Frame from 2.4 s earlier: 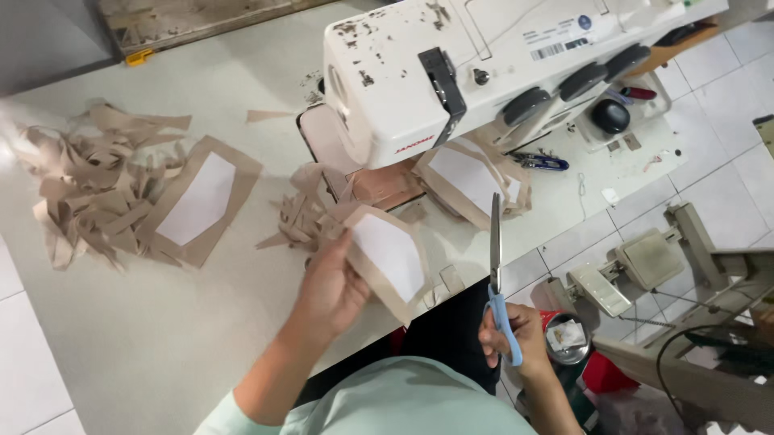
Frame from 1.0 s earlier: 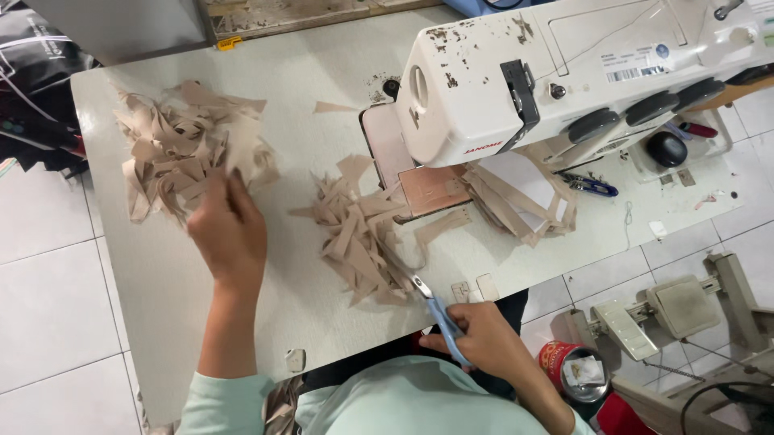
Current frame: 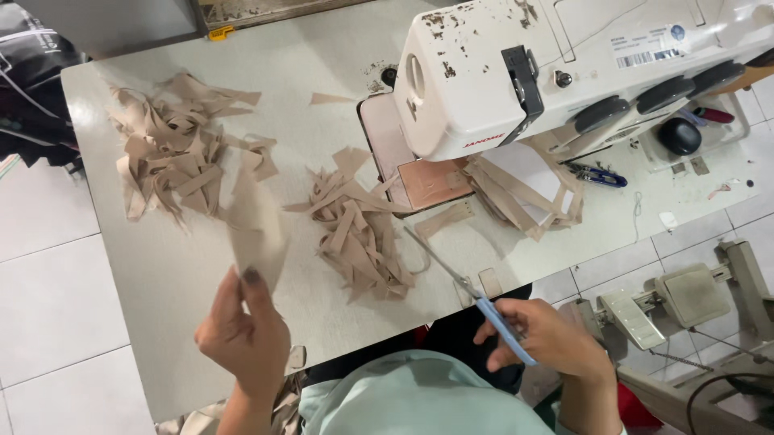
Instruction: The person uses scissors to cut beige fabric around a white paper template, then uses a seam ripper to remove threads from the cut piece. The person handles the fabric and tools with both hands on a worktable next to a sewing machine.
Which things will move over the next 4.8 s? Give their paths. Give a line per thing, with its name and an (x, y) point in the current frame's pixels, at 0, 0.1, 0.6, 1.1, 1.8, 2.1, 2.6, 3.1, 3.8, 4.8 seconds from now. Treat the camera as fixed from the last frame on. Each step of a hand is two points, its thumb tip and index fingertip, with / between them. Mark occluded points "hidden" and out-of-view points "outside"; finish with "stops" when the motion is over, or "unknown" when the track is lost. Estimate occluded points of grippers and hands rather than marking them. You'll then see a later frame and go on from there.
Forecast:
blue-handled scissors: (474, 294) (508, 280) (588, 261) (587, 263) (545, 268) (523, 258) (496, 242) (500, 239) (502, 241) (456, 205)
beige fabric piece with white template: (256, 230) (348, 272) (509, 299) (513, 303) (484, 307) (452, 299) (414, 276) (416, 274) (416, 276) (429, 312)
small pile of beige fabric scraps: (358, 230) (358, 230) (345, 219) (230, 180) hidden hidden hidden hidden hidden hidden
large pile of beige fabric scraps: (179, 145) (179, 145) (179, 145) (175, 144) (146, 123) stops
small yellow clip: (220, 33) (220, 33) (220, 33) (220, 33) (220, 33) (220, 33) (220, 33) (224, 29) outside outside
left hand: (248, 285)/(263, 280) (329, 305)/(336, 282) (453, 307)/(471, 259) (295, 196)/(270, 158) (462, 323)/(468, 261) (458, 325)/(464, 319) (309, 138)/(313, 128) (220, 57)/(220, 34) outside (438, 327)/(451, 310)
right hand: (483, 374)/(483, 349) (501, 364)/(505, 333) (516, 301)/(534, 290) (525, 304)/(550, 314) (483, 313)/(512, 316) (460, 305)/(489, 304) (454, 271)/(469, 272) (458, 268)/(473, 272) (458, 269)/(473, 274) (417, 270)/(443, 252)

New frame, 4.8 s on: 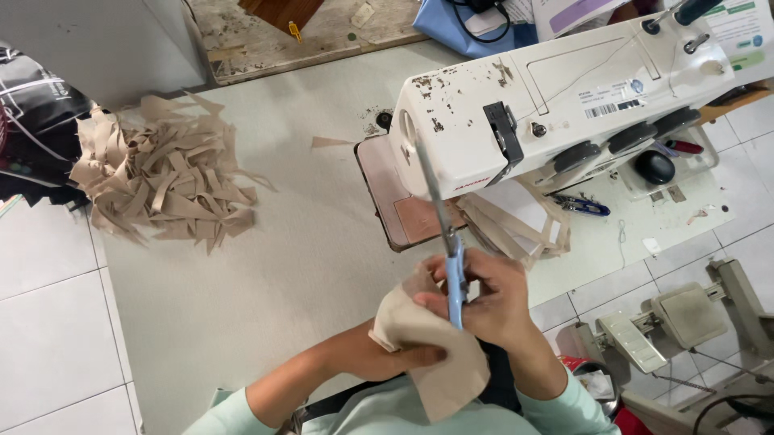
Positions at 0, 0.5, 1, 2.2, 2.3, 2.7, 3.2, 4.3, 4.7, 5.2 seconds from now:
blue-handled scissors: (451, 242) (468, 319) (493, 305) (529, 270) (516, 268) (453, 333) (452, 332) (447, 334) stops
beige fabric piece with white template: (429, 344) (336, 253) (398, 328) (394, 294) (386, 293) (347, 266) (353, 274) (337, 277) (343, 283) (345, 291)
left hand: (439, 360)/(450, 342) (374, 259)/(363, 235) (428, 326)/(431, 339) (425, 298)/(418, 248) (411, 289)/(407, 247) (374, 260)/(347, 213) (388, 264)/(360, 222) (386, 268)/(322, 225) (392, 278)/(330, 231) (394, 286)/(334, 240)
right hand: (417, 305)/(441, 286) (470, 402)/(451, 364) (481, 381)/(468, 349) (457, 301)/(479, 297) (457, 318)/(471, 293) (452, 407)/(441, 366) (446, 399)/(454, 386) (430, 387)/(458, 396) (436, 401)/(456, 397) (428, 390)/(452, 397)

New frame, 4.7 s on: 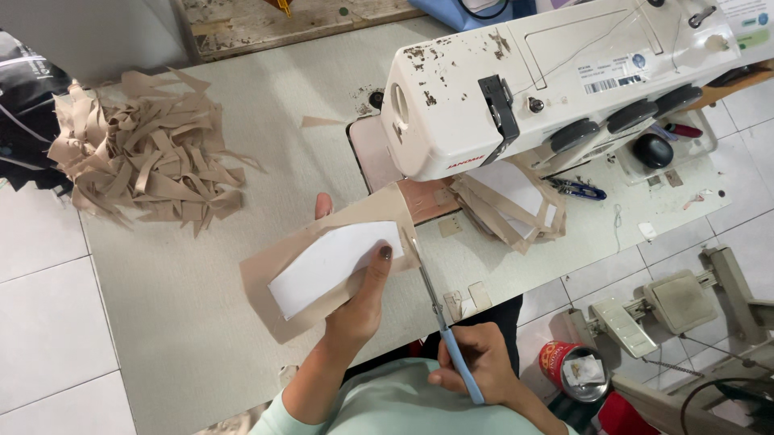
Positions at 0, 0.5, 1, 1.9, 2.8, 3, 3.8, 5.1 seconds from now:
blue-handled scissors: (440, 318) (437, 315) (438, 318) (435, 313) (446, 312) (446, 313) (458, 329) (456, 325)
beige fabric piece with white template: (333, 262) (335, 271) (337, 273) (341, 277) (360, 283) (354, 271) (367, 255) (367, 252)
left hand: (384, 257)/(320, 209) (385, 266)/(324, 219) (386, 269)/(328, 222) (390, 274)/(334, 227) (409, 284)/(364, 232) (381, 269)/(379, 231) (398, 273)/(421, 242) (402, 271)/(418, 221)
right hand: (428, 381)/(448, 378) (420, 371)/(444, 378) (428, 384)/(445, 379) (415, 368)/(443, 375) (425, 364)/(448, 376) (424, 367)/(450, 379) (463, 408)/(467, 392) (441, 382)/(468, 388)

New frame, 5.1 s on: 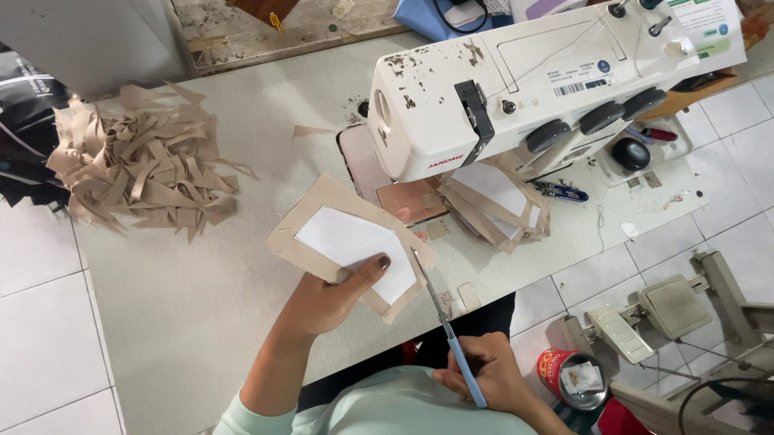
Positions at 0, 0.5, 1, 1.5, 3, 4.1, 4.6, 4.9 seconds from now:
beige fabric piece with white template: (353, 248) (367, 258) (360, 261) (372, 274) (366, 265) (362, 265) (369, 267) (375, 273)
left hand: (386, 264)/(402, 218) (397, 276)/(414, 229) (391, 278)/(404, 225) (401, 296)/(414, 273) (378, 262)/(377, 242) (372, 259)/(386, 231) (374, 259)/(383, 256) (385, 267)/(395, 262)
right hand: (432, 381)/(458, 386) (438, 393)/(454, 381) (422, 375)/(450, 381) (427, 382)/(445, 380) (431, 384)/(443, 376) (428, 378)/(446, 382) (443, 393)/(456, 382) (447, 396)/(459, 382)

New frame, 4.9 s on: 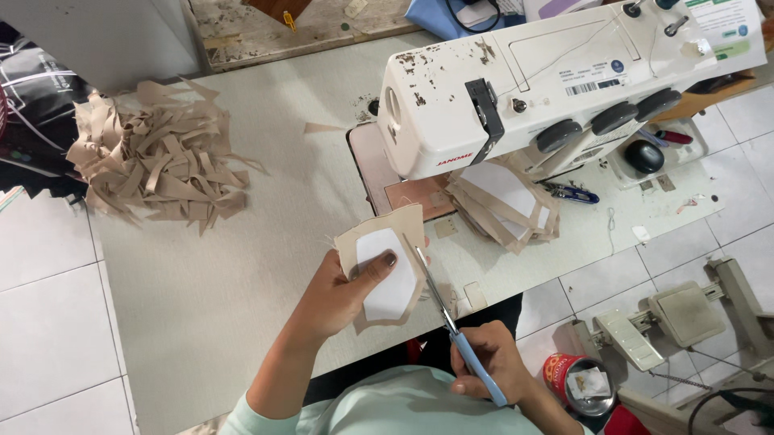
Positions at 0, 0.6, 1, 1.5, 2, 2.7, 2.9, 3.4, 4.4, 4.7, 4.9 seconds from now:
beige fabric piece with white template: (382, 268) (380, 272) (377, 277) (387, 287) (386, 286) (399, 294) (398, 294) (392, 295) (392, 297) (379, 300) (365, 305)
left hand: (392, 263)/(402, 258) (392, 266)/(414, 249) (388, 270)/(408, 258) (396, 282)/(400, 278) (395, 279)/(411, 271) (404, 278)/(413, 295) (403, 278)/(420, 285) (393, 269)/(357, 300) (393, 272)/(358, 303) (388, 274)/(377, 303) (391, 284)/(384, 312)
right hand: (451, 393)/(464, 380) (436, 385)/(460, 386) (432, 386)/(459, 389) (440, 392)/(455, 380) (430, 376)/(457, 380) (436, 387)/(453, 377) (430, 377)/(450, 376) (431, 375)/(456, 380) (427, 372)/(457, 379) (450, 389)/(460, 384) (467, 400)/(477, 384)

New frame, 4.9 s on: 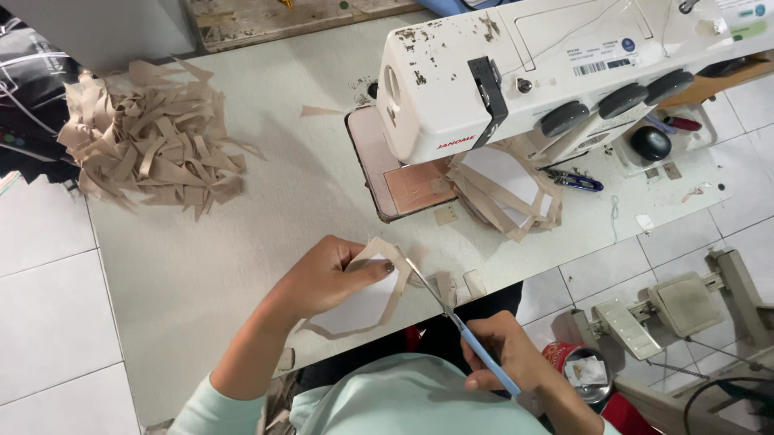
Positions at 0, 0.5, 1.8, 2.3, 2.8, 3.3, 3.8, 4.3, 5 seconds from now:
blue-handled scissors: (452, 315) (453, 311) (462, 309) (463, 307) stops
beige fabric piece with white template: (363, 292) (370, 293) (376, 284) (373, 285) (384, 290) (385, 288) (398, 289) (399, 289) (406, 288)
left hand: (390, 272)/(382, 300) (407, 278)/(364, 295) (404, 276)/(395, 287) (399, 274)/(399, 281) (406, 274)/(404, 283) (413, 272)/(416, 279) (415, 271)/(397, 290) (414, 269)/(397, 289) (420, 272)/(421, 280)
right hand: (466, 388)/(475, 372) (456, 382)/(477, 368) (460, 371)/(491, 357) (463, 352)/(492, 353) (465, 364)/(507, 350) (463, 348)/(497, 349) (463, 363)/(506, 348) (463, 345)/(500, 347) (458, 350)/(498, 349)

